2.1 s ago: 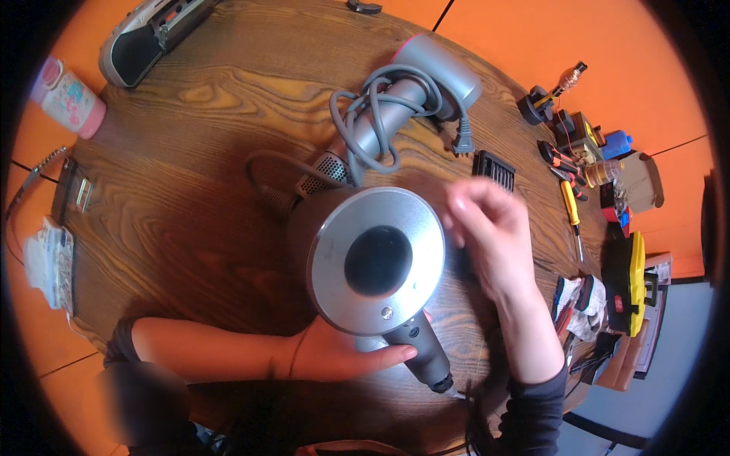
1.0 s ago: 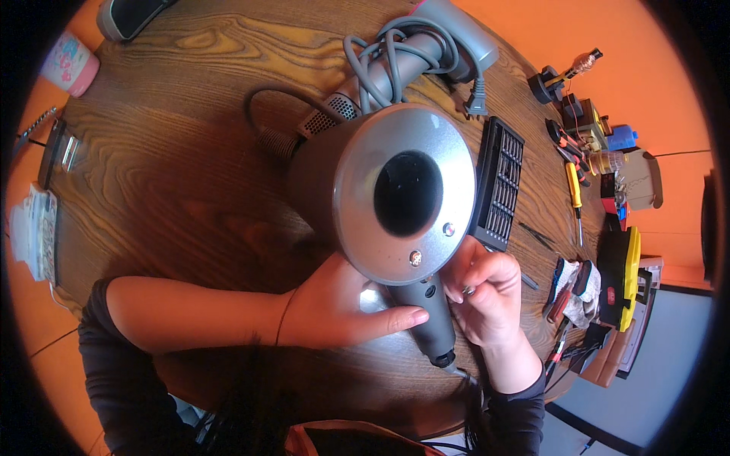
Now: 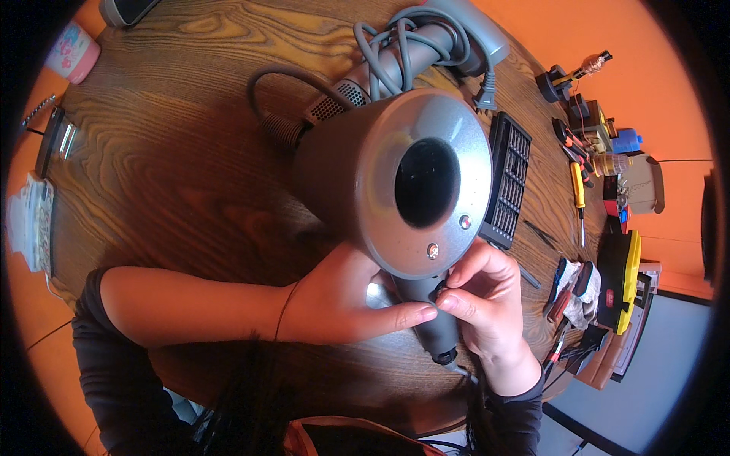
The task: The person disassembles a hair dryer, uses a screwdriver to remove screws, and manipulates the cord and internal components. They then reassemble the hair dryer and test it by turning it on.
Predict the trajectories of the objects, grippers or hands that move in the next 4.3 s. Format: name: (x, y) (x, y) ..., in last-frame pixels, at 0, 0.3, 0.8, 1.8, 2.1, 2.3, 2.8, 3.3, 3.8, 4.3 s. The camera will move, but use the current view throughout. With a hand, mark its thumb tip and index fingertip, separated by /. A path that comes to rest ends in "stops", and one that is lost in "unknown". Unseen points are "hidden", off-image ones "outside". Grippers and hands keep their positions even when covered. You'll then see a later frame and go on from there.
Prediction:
dark gray hair dryer with silver rim: (405, 209) (406, 209) (413, 215) (420, 210) (419, 212) (423, 212) (423, 206) (429, 219) (451, 222) (443, 227)
left hand: (428, 318)/(436, 269) (432, 317)/(438, 263) (431, 319)/(437, 266) (432, 320)/(438, 268) (433, 321)/(438, 270) (432, 328)/(435, 278) (432, 317)/(432, 274) (431, 326)/(434, 274) (427, 325)/(433, 276) (422, 332)/(427, 290)
right hand: (435, 308)/(450, 283) (438, 295)/(438, 236) (434, 303)/(421, 228) (433, 282)/(420, 207) (431, 285)/(420, 207) (444, 283)/(424, 206) (438, 285)/(418, 209) (433, 286)/(421, 220) (442, 299)/(426, 234) (428, 308)/(429, 250)

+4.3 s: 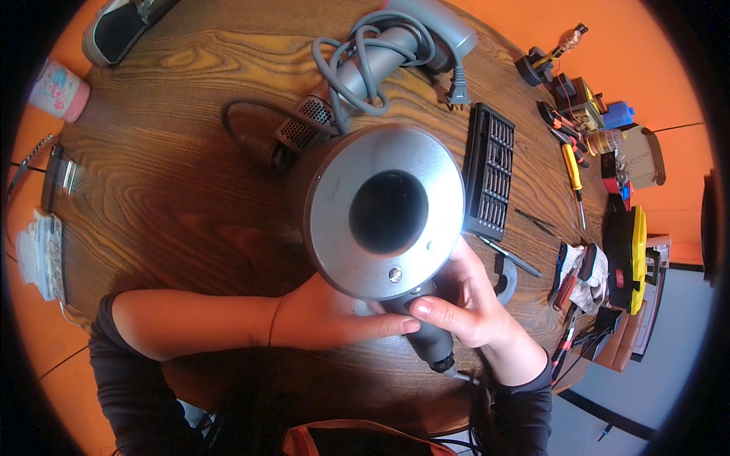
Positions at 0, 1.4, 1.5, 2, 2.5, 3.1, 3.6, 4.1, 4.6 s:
dark gray hair dryer with silver rim: (386, 230) (366, 244) (353, 255) (240, 234) (226, 97) (213, 75) stops
small silver button cap: hidden (355, 246) (348, 262) (282, 231) (226, 84) (200, 75) hidden hidden hidden
gray hair dryer power cord: (470, 380) (457, 448) (464, 452) (410, 417) (372, 403) (334, 363) (321, 434) outside (367, 415)
left hand: (412, 332)/(416, 289) (350, 285)/(369, 180) (352, 306)/(371, 178) (329, 335)/(337, 265) (244, 168)/(291, 130) (183, 218)/(215, 212) (298, 397)/(318, 365) (371, 451)/(397, 443) (376, 434)/(373, 428)
right hand: (411, 308)/(408, 251) (459, 386)/(460, 370) (457, 394)/(457, 375) (394, 366)/(404, 366) (319, 296)/(341, 310) (276, 237)/(277, 254) outside outside (392, 387)/(400, 369)

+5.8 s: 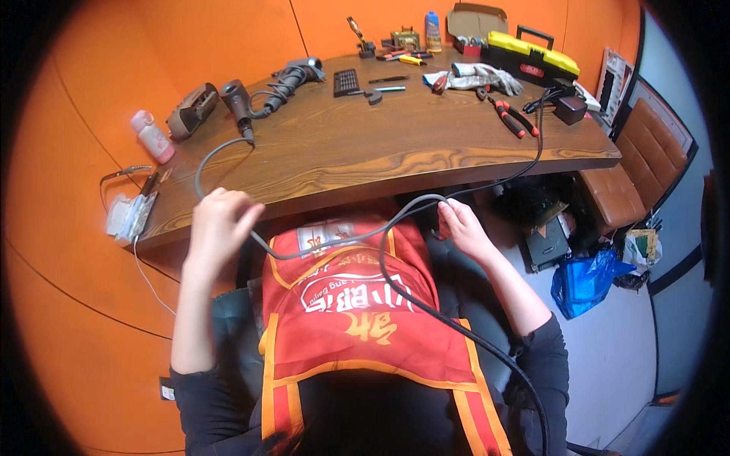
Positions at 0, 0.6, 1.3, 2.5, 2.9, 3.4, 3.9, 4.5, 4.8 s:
gray hair dryer power cord: (342, 242) (385, 195) (264, 216) (341, 241) (314, 239) (154, 299) (159, 292) (470, 207) (431, 282)
left hand: (253, 208)/(246, 208) (377, 220)/(368, 226) (32, 236)/(66, 266) (103, 211)/(114, 232) (240, 246)/(225, 204) (306, 331)/(306, 275) (264, 296)/(270, 264) (283, 308)/(280, 281) (269, 298)/(271, 267)
right hand: (437, 204)/(440, 223) (401, 209)/(408, 211) (438, 244)/(424, 216) (580, 217)/(582, 214) (424, 236)/(433, 193) (311, 337)/(246, 302) (326, 313)/(318, 279) (686, 175)/(674, 154) (669, 169)/(649, 158)

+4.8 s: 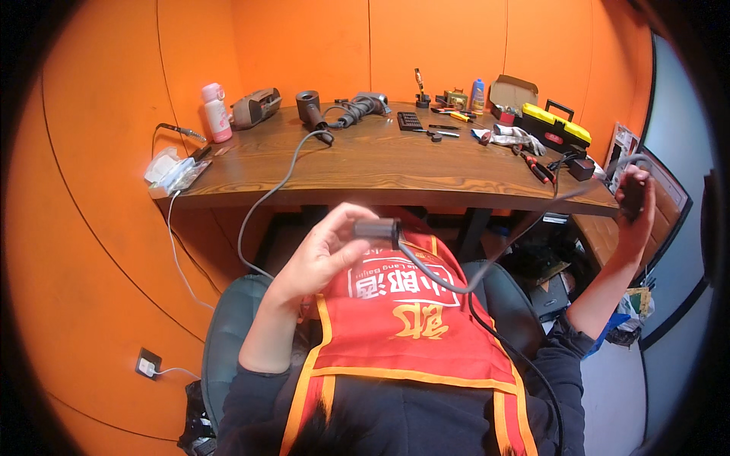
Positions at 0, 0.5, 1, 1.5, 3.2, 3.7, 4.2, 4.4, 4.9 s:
dark gray hair dryer with silver rim: (311, 113) (311, 113) (311, 113) (311, 113) (298, 143) (292, 145) (289, 135) (305, 143) (305, 143)
gray hair dryer power cord: (473, 283) (417, 271) (504, 234) (473, 178) hidden hidden (499, 224) (478, 194) (412, 199)
cylindrical inner mesh filter sleeve: (376, 231) (377, 240) (346, 201) (355, 213) (314, 185) (310, 171) (303, 159) (310, 166) (310, 166)
left hand: (367, 245)/(371, 222) (369, 258)/(370, 218) (345, 219)/(334, 191) (341, 224)/(346, 200) (316, 187)/(311, 179) (308, 178)/(303, 167) (302, 170)/(294, 156) (292, 173)/(300, 163) (447, 229)/(442, 224)
right hand: (649, 183)/(634, 178) (426, 275)/(425, 277) (674, 295)/(657, 310) (595, 210)/(601, 182) unknown

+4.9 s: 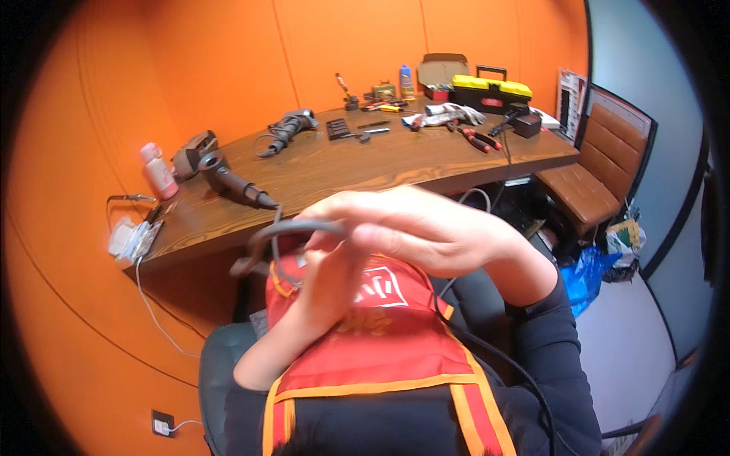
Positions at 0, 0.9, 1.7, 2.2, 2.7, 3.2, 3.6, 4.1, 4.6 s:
gray hair dryer power cord: (308, 226) (413, 215) (267, 101) (298, 205) (423, 193) (475, 242) (343, 289) (362, 223) (319, 285)
perforated gray outer filter cover: hidden hidden (371, 277) (324, 269) (255, 262) (293, 257) (292, 267) (239, 265) (248, 278)
left hand: (367, 239)/(362, 235) (321, 233)/(322, 241) (365, 251)/(374, 263) (305, 240)/(323, 249) (227, 243)/(246, 243) (266, 238)/(283, 240) (264, 248)/(281, 251) (207, 251)/(229, 246) (211, 268)/(235, 259)
right hand: (358, 242)/(311, 218) (505, 141)/(492, 154) (350, 90)/(323, 113) (355, 281)/(348, 260) (633, 124)/(623, 135) (622, 171)/(623, 182) (374, 273)/(350, 244) (476, 134)/(478, 133) (368, 301)/(349, 294)

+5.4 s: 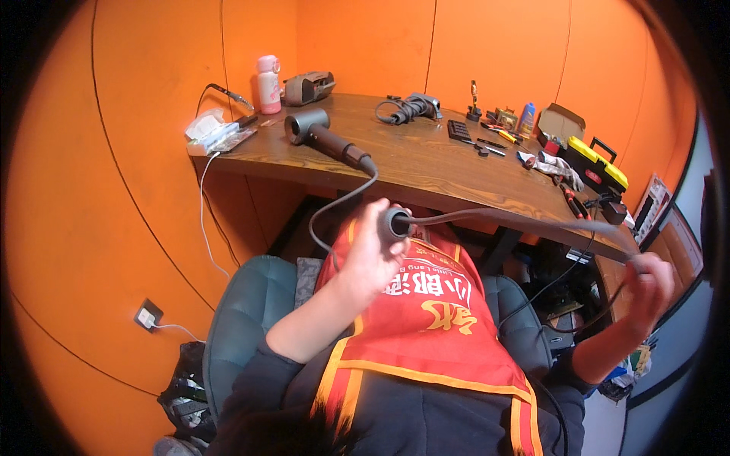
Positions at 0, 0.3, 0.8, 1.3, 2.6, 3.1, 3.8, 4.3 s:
dark gray hair dryer with silver rim: (319, 135) (319, 135) (319, 135) (319, 135) (321, 139) (321, 141) (327, 149) (325, 148)
gray hair dryer power cord: (502, 215) (520, 237) (449, 278) (486, 254) (410, 233) (422, 232) (437, 252) (432, 251)
cylindrical inner mesh filter sleeve: (355, 156) (355, 156) (355, 156) (355, 156) (352, 161) (347, 168) (358, 178) hidden
perforated gray outer filter cover: (394, 223) (391, 220) (423, 253) (399, 225) (373, 177) (367, 183) (366, 185) (360, 183)
left hand: (383, 197)/(398, 208) (382, 198)/(393, 206) (417, 222)/(426, 231) (390, 197)/(397, 205) (366, 174)/(382, 180) (361, 179)/(376, 186) (365, 182)/(379, 188) (360, 181)/(371, 186)
right hand: (644, 274)/(631, 267) (680, 263)/(673, 259) (454, 271)/(453, 250) (558, 286)/(558, 280) (436, 275)/(440, 275) (473, 275)/(475, 271) (483, 303)/(489, 295) (489, 308)/(494, 299)

